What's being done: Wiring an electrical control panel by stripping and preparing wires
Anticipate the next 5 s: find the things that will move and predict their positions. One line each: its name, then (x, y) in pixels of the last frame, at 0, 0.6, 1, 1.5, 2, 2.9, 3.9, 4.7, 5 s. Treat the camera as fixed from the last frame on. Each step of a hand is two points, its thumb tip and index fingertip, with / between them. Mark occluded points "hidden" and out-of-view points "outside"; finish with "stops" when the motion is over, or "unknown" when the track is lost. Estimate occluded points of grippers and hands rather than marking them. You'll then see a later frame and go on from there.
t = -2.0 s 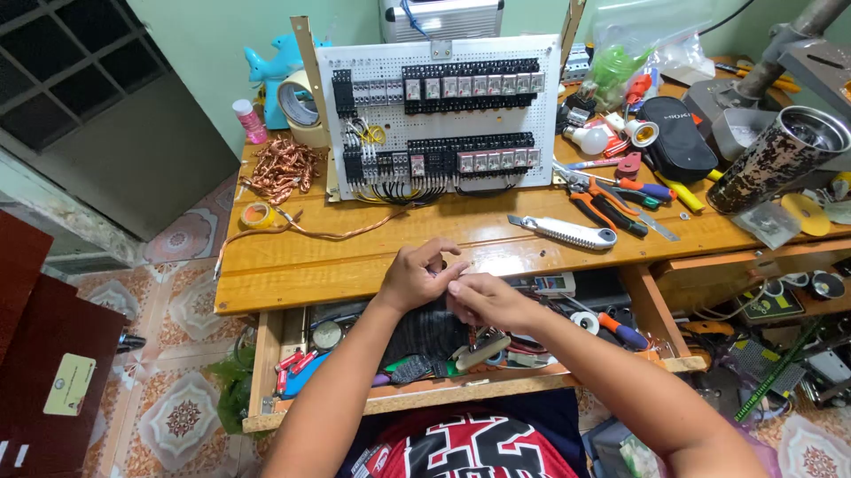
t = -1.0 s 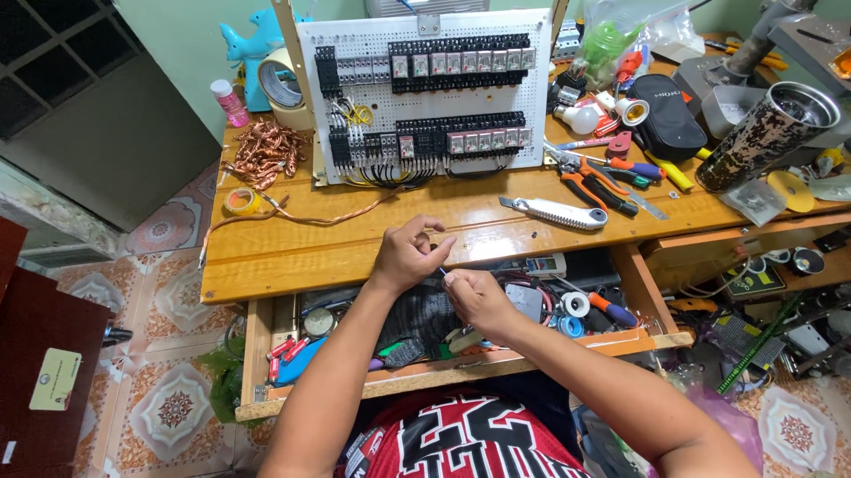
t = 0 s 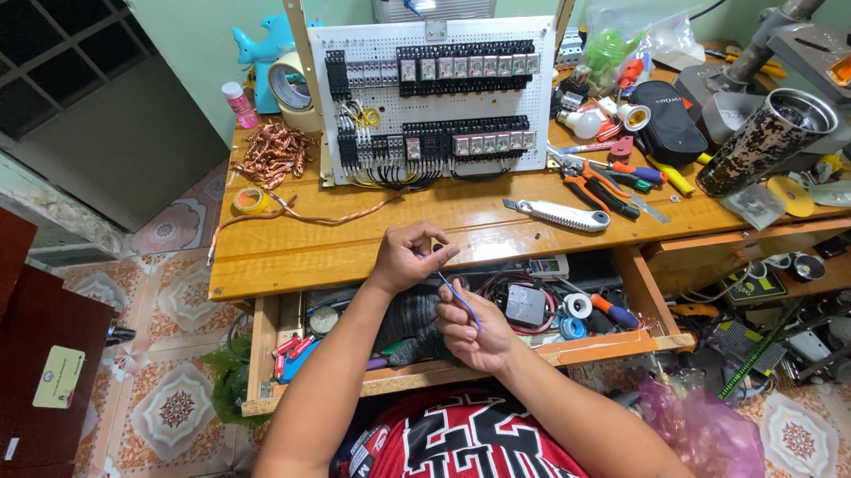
blue insulated wire: (455, 293) (442, 290) (447, 296) (443, 278) (443, 280) (443, 283) (431, 253) (444, 275) (441, 277)
left hand: (452, 247)/(446, 241) (450, 243)/(444, 242) (456, 252)/(447, 251) (457, 254)/(448, 254) (458, 257)/(449, 256) (456, 250)/(446, 249) (451, 243)/(441, 243) (442, 236)/(441, 235) (440, 234)/(438, 235)
right hand: (456, 281)/(447, 294) (449, 315)/(445, 319) (455, 321)/(456, 328) (439, 282)/(446, 312) (439, 284)/(446, 310) (441, 291)/(459, 316) (442, 268)/(449, 278) (450, 282)/(446, 276) (456, 293)/(450, 289)

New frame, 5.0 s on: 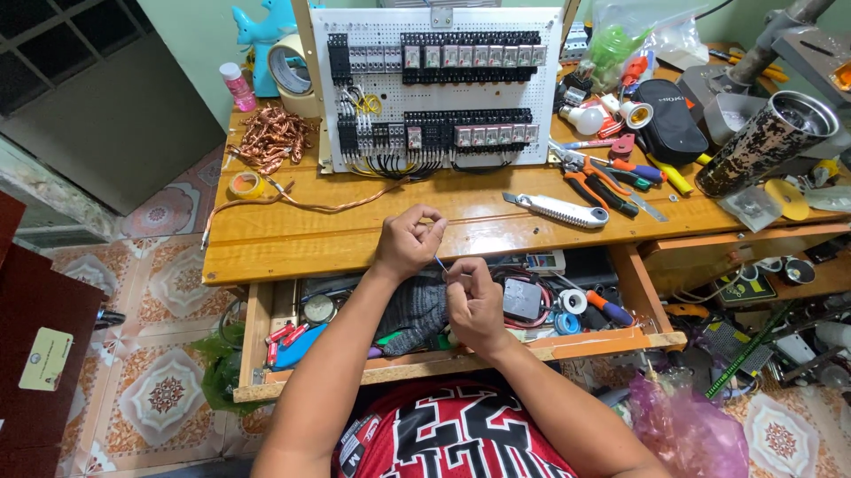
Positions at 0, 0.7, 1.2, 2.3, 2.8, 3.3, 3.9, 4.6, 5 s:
blue insulated wire: (441, 266) (455, 269) (455, 281) (466, 265) (447, 264) (452, 274) (456, 281) (455, 285) (447, 277)
left hand: (441, 223)/(440, 224) (449, 231)/(446, 231) (451, 229)/(448, 228) (449, 229)/(449, 234) (450, 228)/(445, 229) (447, 228)/(443, 230) (451, 232)/(446, 232) stops
right hand: (455, 282)/(450, 278) (480, 281)/(467, 268) (466, 304)/(481, 335) (466, 274)/(468, 275) (467, 269)/(460, 277) (473, 288)/(470, 298) (479, 300)/(475, 310) (478, 296)/(475, 300) (450, 280)/(453, 302)

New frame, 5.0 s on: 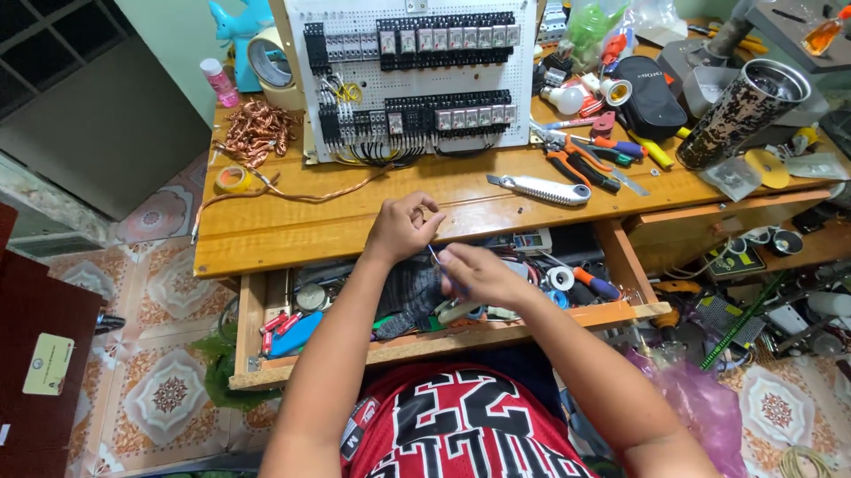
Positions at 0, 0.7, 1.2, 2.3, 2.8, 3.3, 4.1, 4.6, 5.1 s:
blue insulated wire: (435, 256) (440, 272) (439, 268) (458, 180) (437, 165) (416, 148) (402, 153) (412, 159) (414, 164)
orange-handled pliers: (573, 151) (573, 151) (573, 151) (573, 151) (555, 135) (548, 140) (424, 182) (429, 191) (431, 194)
left hand: (440, 217)/(435, 211) (438, 215)/(435, 211) (437, 210)/(432, 210) (439, 195)/(440, 194) (423, 186)/(425, 187) (403, 177)/(410, 173) (396, 178)/(399, 182) (402, 183)/(407, 190) (431, 193)/(403, 208)
right hand: (436, 258)/(441, 280) (428, 256)/(438, 278) (428, 249)/(435, 276) (607, 164)/(613, 159) (550, 156)/(563, 125) (533, 169)/(536, 130) (438, 202)/(411, 164) (440, 210)/(418, 173) (440, 217)/(416, 181)

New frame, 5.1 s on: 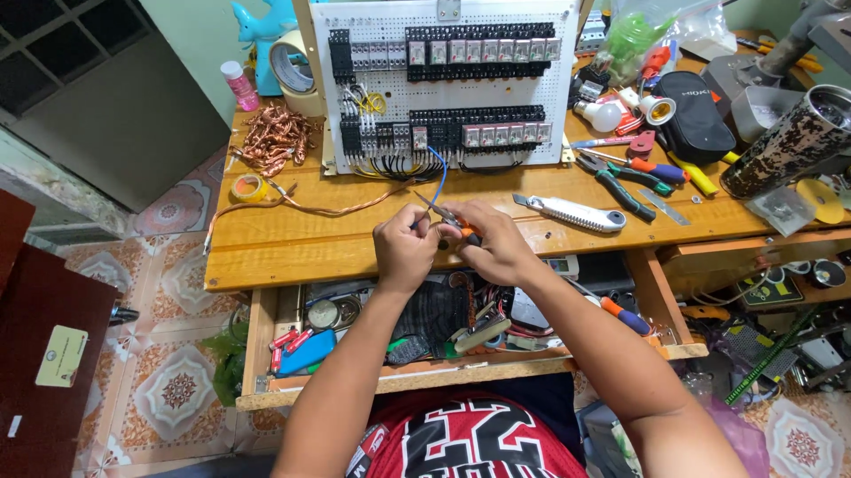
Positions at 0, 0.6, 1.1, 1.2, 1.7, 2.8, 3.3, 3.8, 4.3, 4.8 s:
blue insulated wire: (439, 189) (438, 184) (439, 183) (440, 184) (454, 186) (446, 187) (448, 179) (456, 181) (461, 191) (453, 182)
orange-handled pliers: (456, 223) (454, 225) (461, 224) (460, 226) (459, 224) (459, 224) (466, 219) (474, 222) (483, 230) (470, 222)
left hand: (455, 220)/(424, 235) (445, 219)/(415, 241) (439, 210)/(439, 219) (434, 208)/(436, 221) (442, 209)/(440, 220) (459, 223)/(428, 243) (467, 225)/(429, 250) (443, 205)/(448, 210) (490, 251)/(460, 239) (476, 229)/(441, 245)
right hand: (463, 246)/(440, 207) (454, 245)/(438, 202) (460, 239)/(442, 202) (463, 241)/(441, 200) (469, 241)/(448, 198) (456, 246)/(444, 199) (458, 242)/(448, 192) (480, 235)/(461, 187) (461, 250)/(464, 196) (469, 240)/(456, 195)

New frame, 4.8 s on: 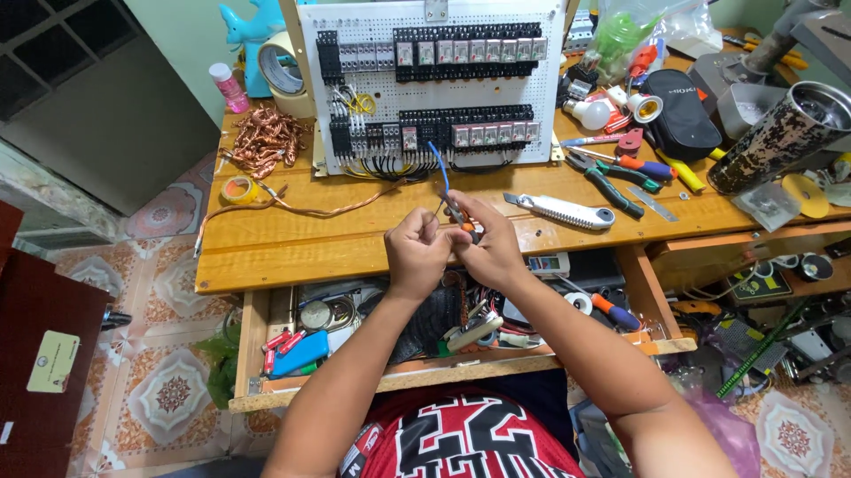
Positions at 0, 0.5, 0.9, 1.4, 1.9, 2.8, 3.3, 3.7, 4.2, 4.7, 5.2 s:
blue insulated wire: (444, 181) (476, 170) (443, 168) (479, 205) (459, 225) (409, 217) (447, 234) (434, 222) (424, 214) (414, 207) (419, 202)
orange-handled pliers: (461, 220) (494, 198) (546, 185) (594, 184) (619, 178) stops
white utility knife: (564, 211) (564, 211) (564, 211) (564, 211) (564, 211) (564, 211) (564, 211) (564, 211) (564, 211) (517, 200) (553, 192)
left hand: (467, 227)/(433, 243) (460, 225)/(447, 220) (408, 205)/(412, 218) (442, 223)/(436, 233) (443, 225)/(439, 239) (427, 211)/(417, 218) (429, 213)/(419, 217) (436, 209)/(426, 212) (428, 205)/(423, 206) (423, 196)/(415, 205) (415, 191)/(414, 203)
right hand: (461, 238)/(448, 193) (490, 208)/(480, 163) (554, 213)/(536, 166) (585, 206)/(586, 171) (482, 246)/(469, 219) (517, 333)/(500, 315) (305, 265)/(286, 235) (139, 199)/(144, 183) (211, 195)/(199, 173) (526, 204)/(528, 182) (546, 207)/(547, 186)

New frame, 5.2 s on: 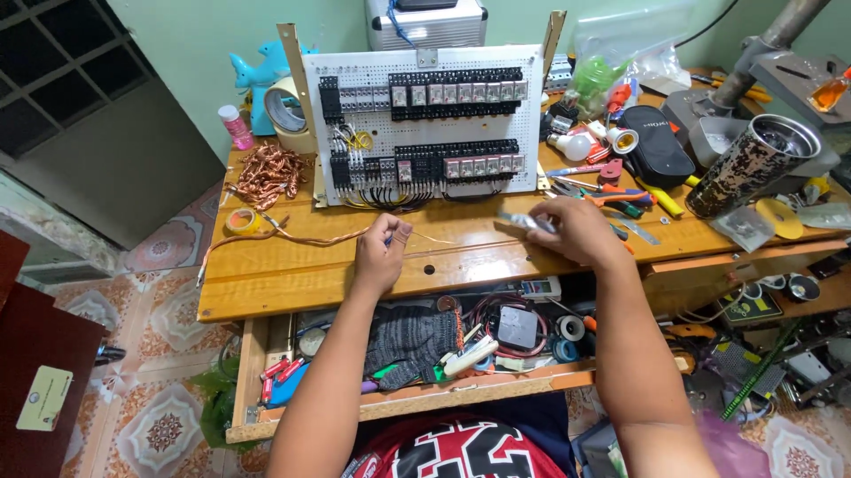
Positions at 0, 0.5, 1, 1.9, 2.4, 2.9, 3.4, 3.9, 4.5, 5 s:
blue insulated wire: (412, 234) (414, 234) (414, 237) (460, 252) (416, 326) (438, 354) (317, 329) (375, 316) (445, 267) (449, 271)
white utility knife: (533, 224) (557, 196) (539, 234) stops
left hand: (408, 223)/(407, 235) (407, 223)/(405, 233) (407, 226)/(404, 236) (459, 261)/(450, 264) (424, 234)/(422, 235) (366, 246)/(364, 248) (10, 343)/(10, 361) unknown
right hand: (532, 237)/(532, 217) (555, 203)/(567, 185) (535, 196)/(546, 186) (479, 224)/(472, 230) (434, 278)/(424, 245) (451, 256)/(437, 254) (525, 307)/(548, 325) (727, 311)/(726, 319) (666, 259)/(677, 267) (656, 252)/(668, 263)

